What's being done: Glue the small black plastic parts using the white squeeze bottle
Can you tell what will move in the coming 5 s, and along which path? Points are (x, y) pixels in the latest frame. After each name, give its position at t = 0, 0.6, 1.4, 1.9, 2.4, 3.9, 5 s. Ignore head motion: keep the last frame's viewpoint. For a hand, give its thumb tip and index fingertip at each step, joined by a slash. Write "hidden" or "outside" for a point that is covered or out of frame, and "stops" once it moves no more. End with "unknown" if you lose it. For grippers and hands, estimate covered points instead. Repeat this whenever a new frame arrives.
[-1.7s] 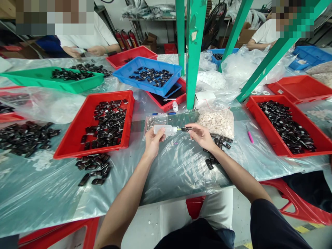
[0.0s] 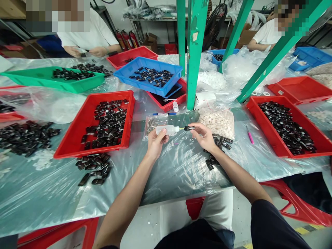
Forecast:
white squeeze bottle: (167, 131) (167, 131) (168, 131) (168, 131) (168, 131) (188, 153) (189, 155)
left hand: (166, 128)/(167, 131) (167, 129)/(168, 131) (167, 129)/(168, 131) (168, 129)/(168, 130) (167, 129)/(168, 129) (190, 160)/(192, 151) (184, 144)/(184, 144)

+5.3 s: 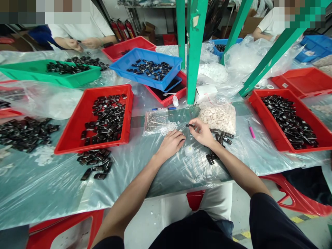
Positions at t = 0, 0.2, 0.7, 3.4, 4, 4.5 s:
small black plastic part: (189, 125) (188, 126) (185, 131) (131, 151) (216, 157) hidden
left hand: (184, 140)/(185, 140) (183, 136)/(184, 137) (182, 131)/(180, 132) unknown
right hand: (189, 128)/(189, 125) (189, 128)/(188, 126) (185, 133)/(184, 130) (122, 155)/(118, 152) (218, 163)/(213, 153) (204, 161)/(204, 158)

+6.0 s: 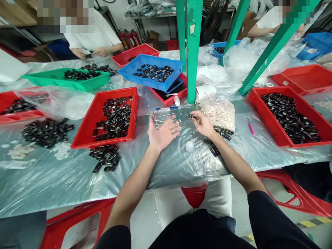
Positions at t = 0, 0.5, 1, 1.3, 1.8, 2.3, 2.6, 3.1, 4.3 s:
white squeeze bottle: (190, 146) (190, 146) (190, 146) (190, 146) (190, 143) (175, 125) (173, 124) (169, 124) (168, 123)
small black plastic part: (192, 117) (193, 123) (195, 127) (195, 127) (195, 127) (196, 118) (192, 117) (189, 117) (188, 117)
left hand: (150, 115)/(175, 118) (155, 115)/(175, 120) (185, 149)/(190, 135) (191, 151)/(194, 140) (191, 149)/(192, 141) (179, 126)/(175, 122) (174, 120)/(173, 119) (168, 119)/(171, 124) (169, 119)/(168, 123)
right hand: (193, 120)/(190, 115) (193, 125)/(190, 126) (191, 126)/(194, 132) (191, 127)/(193, 132) (191, 126)/(193, 130) (195, 115)/(194, 118) (190, 118)/(192, 117) (191, 118)/(187, 117) (190, 119)/(187, 117)

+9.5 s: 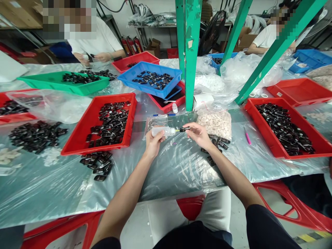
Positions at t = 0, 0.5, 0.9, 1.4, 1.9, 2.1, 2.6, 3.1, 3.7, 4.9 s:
white squeeze bottle: (163, 131) (164, 131) (164, 131) (164, 131) (170, 131) (186, 145) (193, 154) stops
small black plastic part: (183, 129) (183, 129) (184, 129) (184, 128) (190, 121) (192, 121) (192, 121) (190, 122) (189, 123) (185, 128)
left hand: (165, 130)/(164, 130) (165, 130)/(164, 128) (166, 130)/(165, 128) (165, 131)/(165, 129) (175, 137)/(170, 128) (188, 150)/(186, 141) (187, 152)/(188, 144) (186, 144)/(187, 141) (188, 145)/(188, 143) (177, 135)/(177, 133)
right hand: (185, 131)/(183, 128) (185, 130)/(184, 127) (185, 130)/(184, 126) (186, 130)/(185, 126) (191, 124)/(191, 120) (190, 123)/(192, 120) (190, 122)/(191, 119) (189, 122)/(190, 120) (188, 124)/(188, 121) (185, 129)/(185, 126)

